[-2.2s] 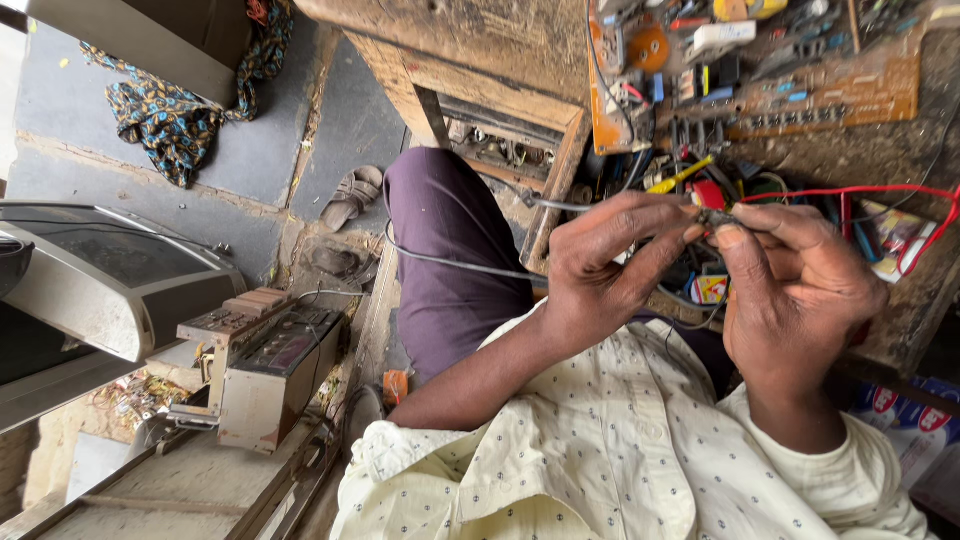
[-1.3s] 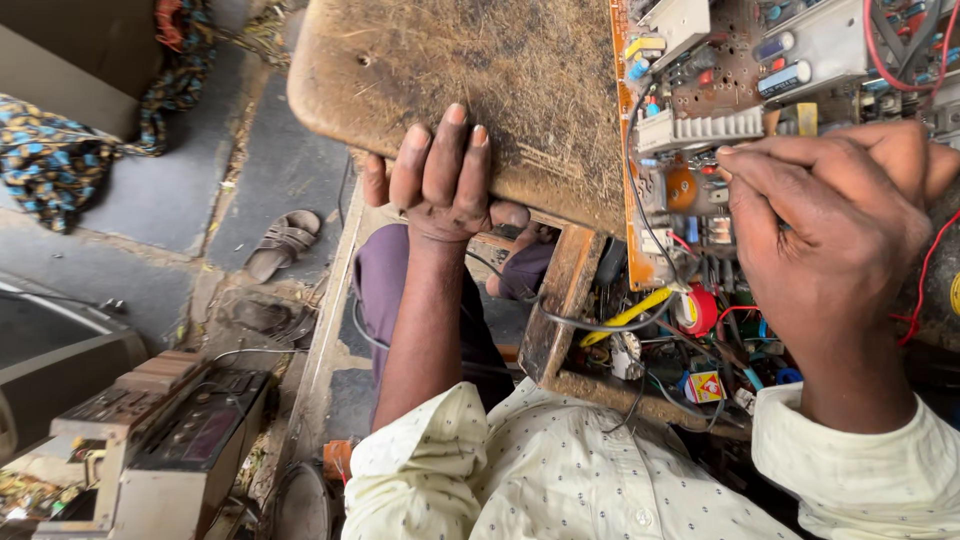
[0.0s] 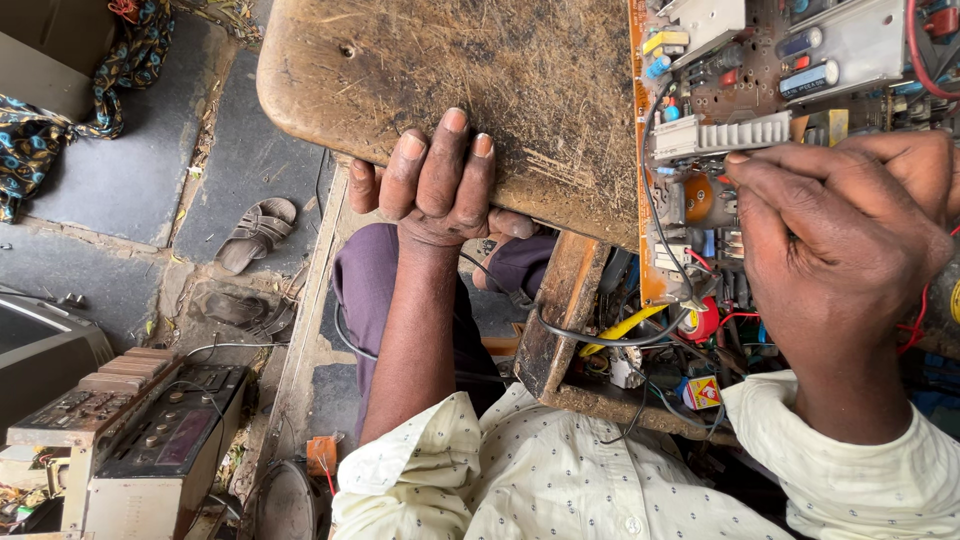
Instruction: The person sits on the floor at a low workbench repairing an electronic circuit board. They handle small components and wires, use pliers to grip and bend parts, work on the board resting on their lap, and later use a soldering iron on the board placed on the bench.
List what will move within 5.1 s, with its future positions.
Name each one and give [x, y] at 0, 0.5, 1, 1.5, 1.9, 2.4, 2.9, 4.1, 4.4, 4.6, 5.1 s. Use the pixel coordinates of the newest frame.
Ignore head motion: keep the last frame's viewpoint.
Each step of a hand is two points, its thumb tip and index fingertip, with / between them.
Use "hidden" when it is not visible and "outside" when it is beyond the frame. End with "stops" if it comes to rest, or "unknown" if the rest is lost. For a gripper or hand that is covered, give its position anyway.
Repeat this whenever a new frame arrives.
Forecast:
small black electronic component with metal pins: [714, 165] [710, 165] [711, 164] [710, 166] [709, 167] [703, 166] [701, 165] [711, 167] [708, 166] [734, 166] [880, 366]
left hand: [539, 235]/[489, 143] [536, 226]/[494, 133] [536, 238]/[495, 137] [538, 233]/[500, 137] [536, 233]/[501, 143] [537, 237]/[494, 145] [541, 232]/[497, 134] [535, 238]/[504, 140] [541, 235]/[508, 129] [539, 225]/[502, 122] [551, 240]/[498, 160]
right hand: [753, 171]/[744, 170] [754, 190]/[735, 171] [760, 178]/[738, 171] [762, 183]/[742, 179] [757, 168]/[741, 170] [761, 183]/[733, 168] [744, 169]/[726, 172] [763, 183]/[745, 169] [747, 173]/[744, 167] [769, 168]/[779, 165] [882, 377]/[908, 367]

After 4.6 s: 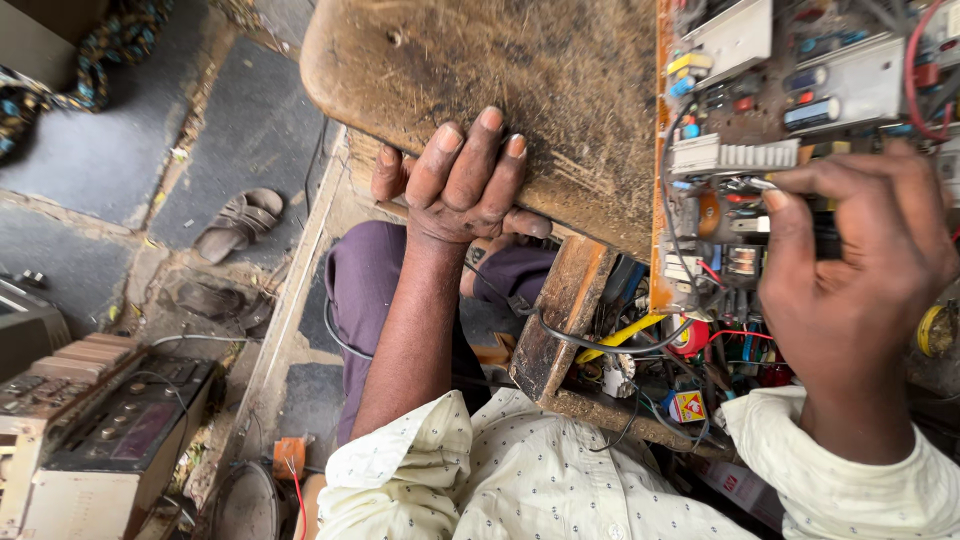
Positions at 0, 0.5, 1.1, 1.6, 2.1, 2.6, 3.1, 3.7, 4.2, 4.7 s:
small black electronic component with metal pins: [750, 185] [878, 379] [850, 478] [834, 461] [831, 455] [859, 445] [951, 449] outside [953, 444] [955, 447]
round yellow tin of soldering flux: [938, 330] [938, 330] [938, 330] [938, 330] [938, 330] [938, 330] [946, 331] [944, 436] [894, 419] [898, 421]
left hand: [557, 229]/[530, 126] [578, 241]/[535, 159] [866, 530]/[883, 512] [868, 514]/[868, 499] [862, 502]/[867, 486] [839, 451]/[860, 429] [920, 448]/outside [930, 455]/outside [922, 441]/outside [936, 447]/outside
right hand: [782, 189]/[794, 186] [878, 389]/[903, 381] [826, 459]/[846, 448] [808, 448]/[823, 441] [806, 446]/[821, 437] [864, 441]/[891, 425] [926, 357]/outside [930, 454]/outside [890, 446]/outside [901, 452]/outside

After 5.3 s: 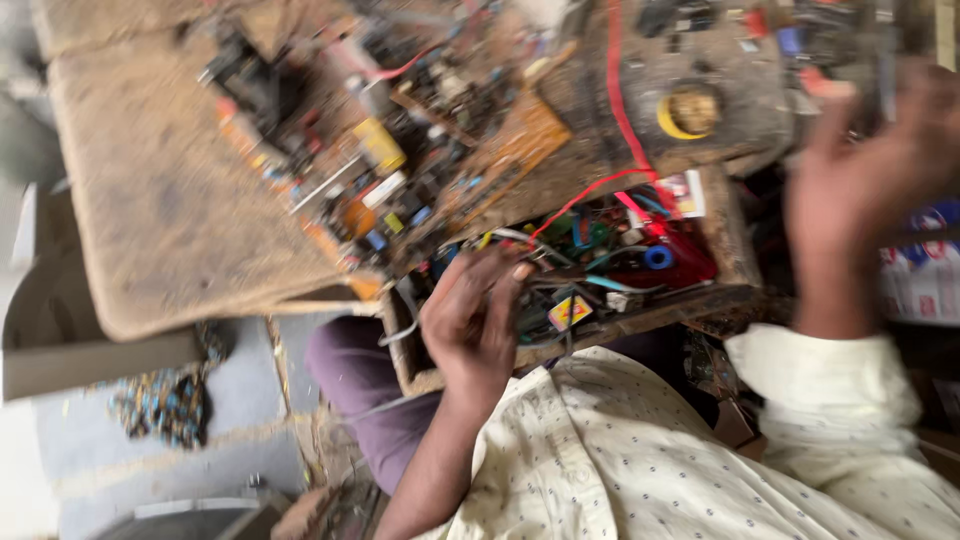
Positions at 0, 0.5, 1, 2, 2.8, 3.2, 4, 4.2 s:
small black electronic component with metal pins: [534, 262] [517, 254] [523, 243] [529, 260] stops
left hand: [520, 268]/[515, 253] [510, 270]/[504, 251] [508, 256]/[516, 230] [517, 268]/[527, 240] stops

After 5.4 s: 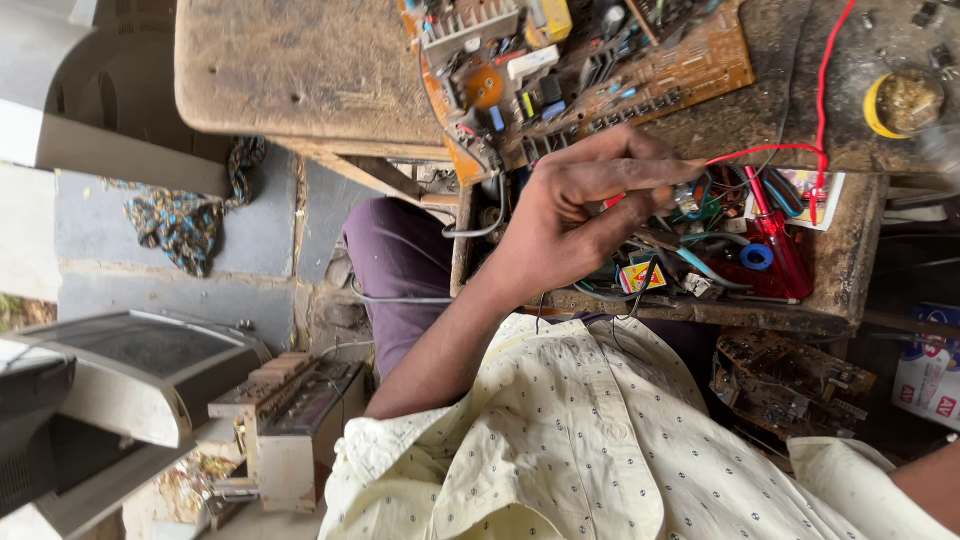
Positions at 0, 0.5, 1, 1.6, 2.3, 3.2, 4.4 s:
small black electronic component with metal pins: [684, 195] [653, 212] [651, 214] [657, 196] [680, 189] [684, 190] [676, 186]
needle-nose pliers with teal handles: [682, 252] [682, 252] [682, 252] [702, 256] [674, 283] [670, 277] [670, 272]
left hand: [648, 205]/[691, 177] [624, 209]/[655, 195] [626, 226]/[631, 211] [653, 218]/[656, 192] [673, 208]/[681, 196] [672, 214]/[676, 201] [666, 211]/[672, 196]

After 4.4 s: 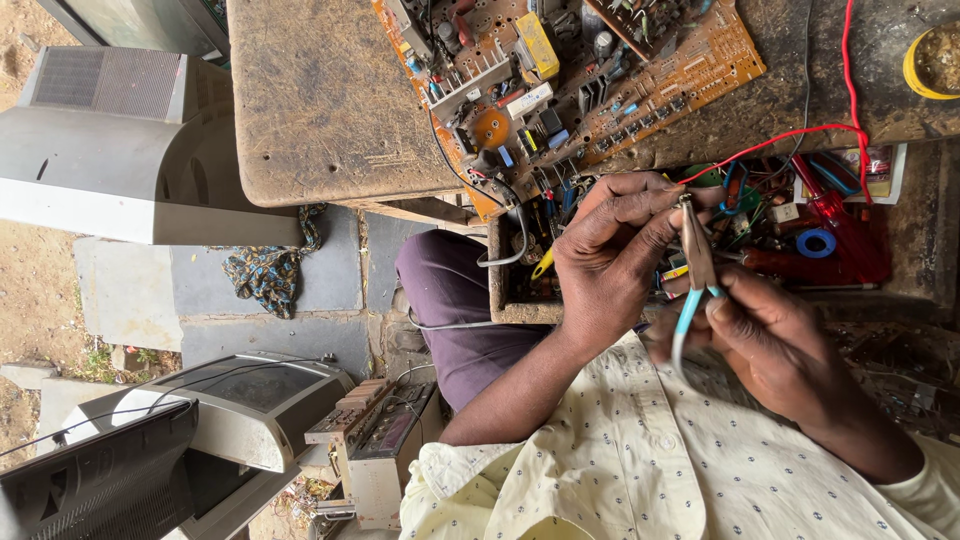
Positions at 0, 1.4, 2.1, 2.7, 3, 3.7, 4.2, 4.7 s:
small black electronic component with metal pins: [684, 198] [689, 202] [685, 203] [673, 198] [665, 203] [660, 234] [678, 249] [674, 244]
needle-nose pliers with teal handles: [702, 278] [708, 279] [717, 287] [759, 265] [742, 262] [721, 271] [736, 263] [809, 256]
left hand: [678, 223]/[681, 208] [681, 224]/[683, 211] [683, 223]/[683, 213] [671, 225]/[671, 202] [667, 230]/[659, 199] [652, 252]/[647, 233] [662, 255]/[667, 245] [665, 255]/[666, 233]
right hand: [719, 307]/[674, 291] [722, 302]/[676, 289] [738, 313]/[692, 298] [758, 287]/[762, 252] [748, 279]/[748, 245] [706, 278]/[715, 247] [741, 282]/[754, 253] [793, 271]/[806, 250]

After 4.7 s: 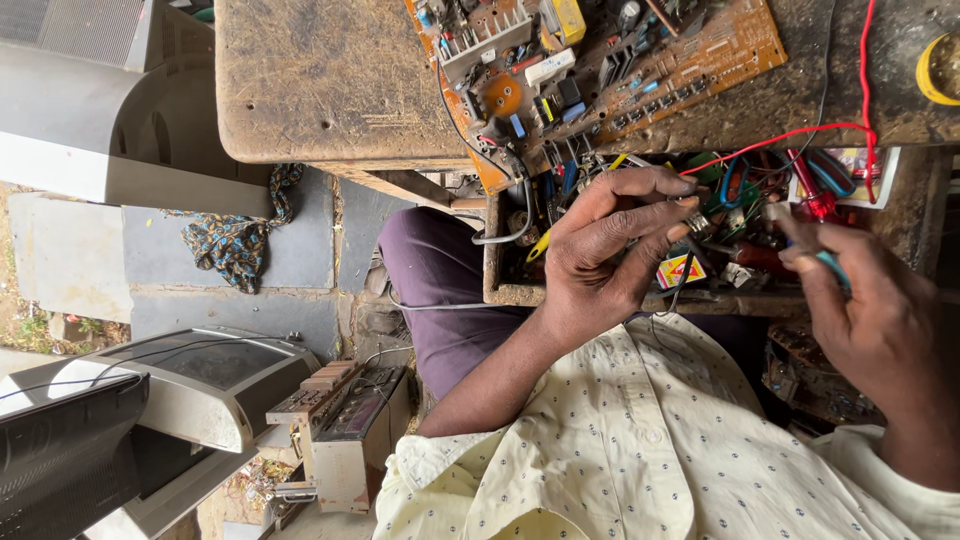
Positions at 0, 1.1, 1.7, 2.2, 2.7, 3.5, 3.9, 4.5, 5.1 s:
small black electronic component with metal pins: [699, 224] [526, 217] [445, 66] [459, 66] [460, 68] [454, 72] [460, 70] [474, 68] [476, 66]
left hand: [686, 235]/[693, 211] [507, 231]/[442, 155] [409, 161]/[379, 104] [414, 170]/[385, 106] stops
right hand: [796, 263]/[809, 244] [554, 213]/[546, 186] [465, 62]/[448, 53] [479, 50]/[464, 55] [474, 48]/[465, 54] [476, 52]/[456, 56] [483, 58]/[463, 58] [497, 58]/[481, 62] [506, 67]/[480, 61]

